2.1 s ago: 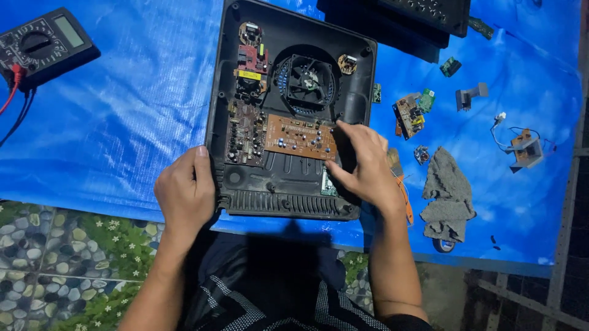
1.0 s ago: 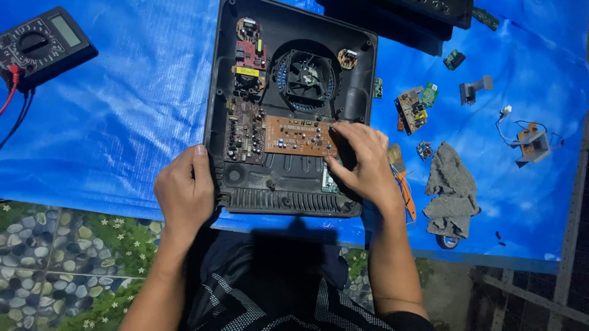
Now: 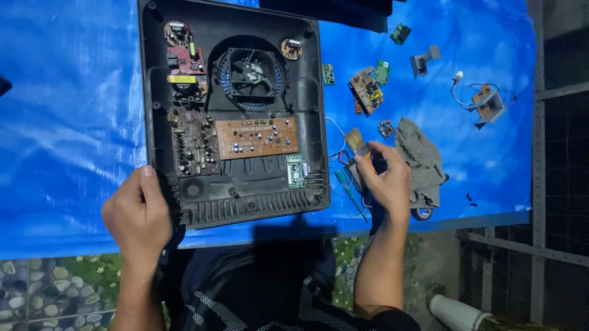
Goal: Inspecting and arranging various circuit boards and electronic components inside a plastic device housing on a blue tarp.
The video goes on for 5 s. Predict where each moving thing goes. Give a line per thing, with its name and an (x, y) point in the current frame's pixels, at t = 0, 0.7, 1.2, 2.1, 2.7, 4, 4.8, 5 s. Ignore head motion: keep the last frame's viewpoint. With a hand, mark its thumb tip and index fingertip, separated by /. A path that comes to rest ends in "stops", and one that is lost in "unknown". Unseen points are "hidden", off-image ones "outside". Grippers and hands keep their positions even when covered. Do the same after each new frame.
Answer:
tan circuit board with heatsink and yellow components: (366, 90) (366, 90) (367, 92) (266, 185) (257, 182) (260, 180) (262, 175) (262, 175)
left hand: (146, 171)/(154, 189) (145, 171)/(153, 189) (145, 172)/(153, 189) (139, 171)/(154, 205) (138, 173)/(155, 205) (139, 174)/(158, 202) (130, 175)/(137, 207) (130, 176)/(138, 212)
right hand: (359, 159)/(372, 145) (379, 128)/(400, 104) (366, 116)/(391, 84) (283, 207)/(281, 173) (274, 203)/(268, 169) (282, 198)/(273, 152) (399, 166)/(415, 150) (398, 157)/(411, 145)

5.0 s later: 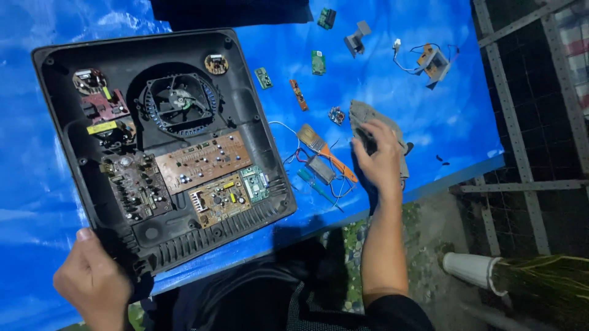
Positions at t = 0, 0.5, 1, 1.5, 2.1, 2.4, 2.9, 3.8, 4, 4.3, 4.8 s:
small blue circuit board with coil: (337, 116) (328, 118) (193, 223) (145, 238) (149, 232) (149, 233) (146, 234) (150, 230) stops
left hand: (82, 234)/(102, 267) (69, 237)/(108, 255) (66, 238)/(113, 242) (61, 245)/(109, 230) (60, 244)/(110, 236) (60, 242)/(112, 240) (60, 244)/(109, 230) (61, 249)/(98, 237) (39, 261)/(95, 235) (43, 258)/(91, 231) (56, 254)/(92, 232)
right hand: (355, 142)/(364, 127) (327, 127)/(331, 110) (195, 235)/(183, 212) (151, 249)/(136, 229) (150, 240)/(152, 223) (150, 241)/(151, 224) (154, 243)/(152, 222) (301, 188)/(303, 170) (300, 189)/(302, 171) (256, 208)/(256, 196) (179, 247)/(192, 217)

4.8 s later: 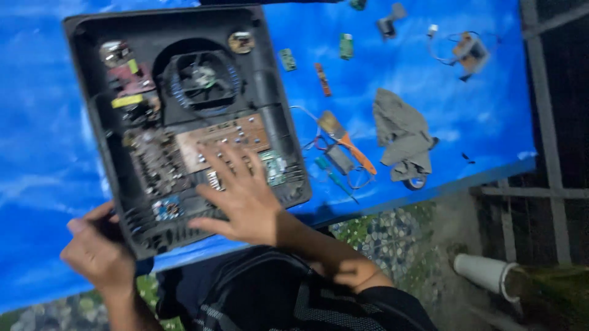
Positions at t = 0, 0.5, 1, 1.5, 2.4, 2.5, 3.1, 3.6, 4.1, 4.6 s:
small green circuit board with black components: (287, 60) (287, 60) (287, 60) (287, 53) (199, 181) stops
left hand: (76, 219)/(110, 202) (78, 215)/(113, 200) (78, 212)/(111, 195) (70, 212)/(120, 193) stops
right hand: (192, 224)/(206, 196) (325, 123)/(331, 106) (294, 73)/(293, 38) (289, 68)/(287, 44) (204, 191)/(200, 180) (203, 191)/(198, 181) (207, 182)/(195, 174) (201, 191)/(202, 191) (199, 191)/(200, 190) (200, 191)/(197, 186)

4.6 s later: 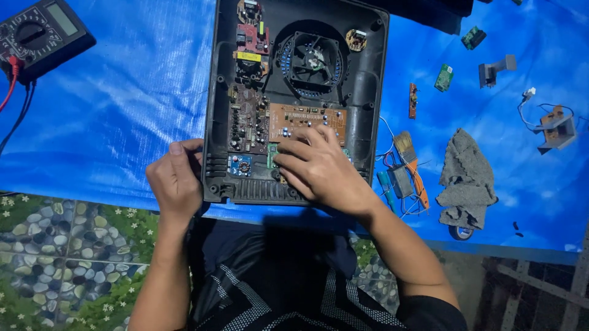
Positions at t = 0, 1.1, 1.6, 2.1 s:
left hand: (168, 145)/(207, 145) (180, 146)/(196, 144) (180, 143)/(198, 143) (186, 138)/(204, 136)
right hand: (279, 167)/(276, 161) (416, 171)/(420, 157) (438, 101)/(460, 87) (438, 91)/(453, 71)

